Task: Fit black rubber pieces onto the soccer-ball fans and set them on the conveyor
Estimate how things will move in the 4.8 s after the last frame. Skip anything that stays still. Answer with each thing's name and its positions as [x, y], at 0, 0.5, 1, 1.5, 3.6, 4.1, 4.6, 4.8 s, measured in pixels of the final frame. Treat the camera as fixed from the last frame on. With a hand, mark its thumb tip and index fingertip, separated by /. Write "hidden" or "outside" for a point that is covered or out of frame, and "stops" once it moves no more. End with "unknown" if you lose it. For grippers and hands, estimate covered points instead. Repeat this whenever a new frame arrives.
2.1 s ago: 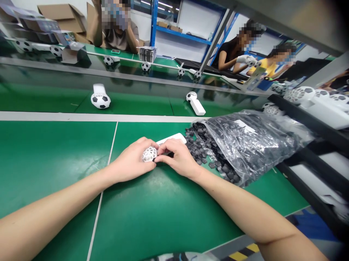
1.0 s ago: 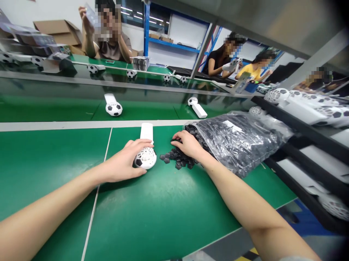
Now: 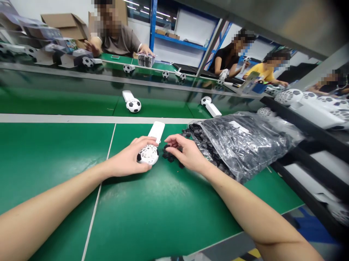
white soccer-ball handheld fan: [152, 146] [152, 144] [151, 144] [151, 144] [153, 93] stops
left hand: [147, 164]/[159, 147] [155, 169]/[160, 147] [154, 165]/[162, 145] [155, 162]/[158, 141] unknown
right hand: [168, 148]/[165, 144] [157, 162]/[148, 166] [154, 160]/[155, 149] [155, 159]/[153, 148] [179, 137]/[178, 133] [183, 135]/[181, 137] [159, 157]/[156, 161] [162, 151]/[159, 154]

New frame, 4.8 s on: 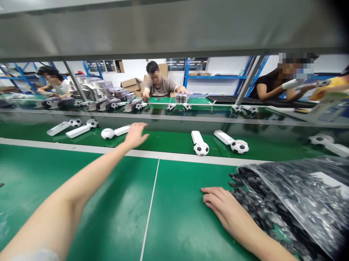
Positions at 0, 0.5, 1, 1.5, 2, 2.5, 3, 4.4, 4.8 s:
white soccer-ball handheld fan: [115, 132] [121, 132] [145, 152] [162, 168] [193, 220] [197, 221] [198, 219] [187, 198] [187, 198]
left hand: [149, 135]/[147, 127] [125, 136]/[119, 131] [143, 165]/[149, 149] [174, 183]/[172, 162] [209, 230]/[203, 188] [213, 230]/[205, 194] [209, 228]/[206, 193] [181, 201]/[200, 189] [201, 226]/[198, 186]
right hand: [208, 202]/[204, 205] [208, 200]/[200, 195] [208, 201]/[203, 202] [213, 202]/[209, 200] [212, 224]/[209, 224] [204, 223]/[203, 193] [204, 221]/[203, 193] [225, 194]/[218, 191] [217, 210]/[213, 209]

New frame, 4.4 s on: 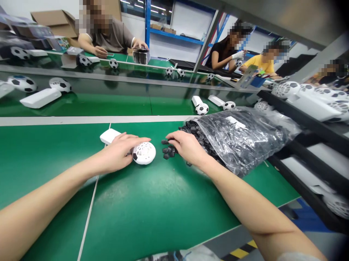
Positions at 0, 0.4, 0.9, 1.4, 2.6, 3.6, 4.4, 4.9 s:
white soccer-ball handheld fan: [134, 149] [133, 148] [133, 149] [133, 150] [135, 151] [137, 144] [138, 146] [141, 145]
black pentagon rubber piece: hidden [157, 151] [153, 154] [150, 158] [147, 163] hidden hidden hidden
black pentagon rubber piece: hidden hidden hidden hidden hidden [154, 148] [146, 158] hidden
left hand: [132, 155]/[150, 141] [149, 167]/[149, 139] [153, 164]/[148, 138] [149, 170]/[151, 142] [149, 168]/[150, 148] [149, 165]/[150, 146] [151, 166]/[152, 149] [149, 164]/[153, 144]
right hand: [171, 141]/[166, 140] [159, 151]/[156, 152] [152, 158]/[147, 162] [153, 160]/[147, 162] [149, 154]/[149, 140] [156, 149]/[153, 148] [147, 160]/[148, 160] [144, 162]/[154, 157]

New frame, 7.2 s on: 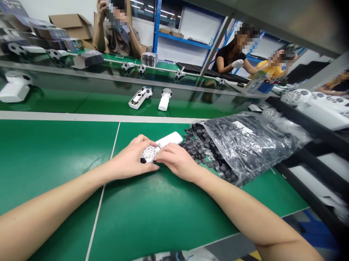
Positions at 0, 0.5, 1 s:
white soccer-ball handheld fan: [158, 149] [157, 150] [132, 116]
left hand: [158, 166]/[158, 149] [154, 161]/[158, 152] [131, 119]/[130, 112]
right hand: [158, 160]/[154, 161] [153, 158]/[161, 155] [163, 151]/[163, 149]

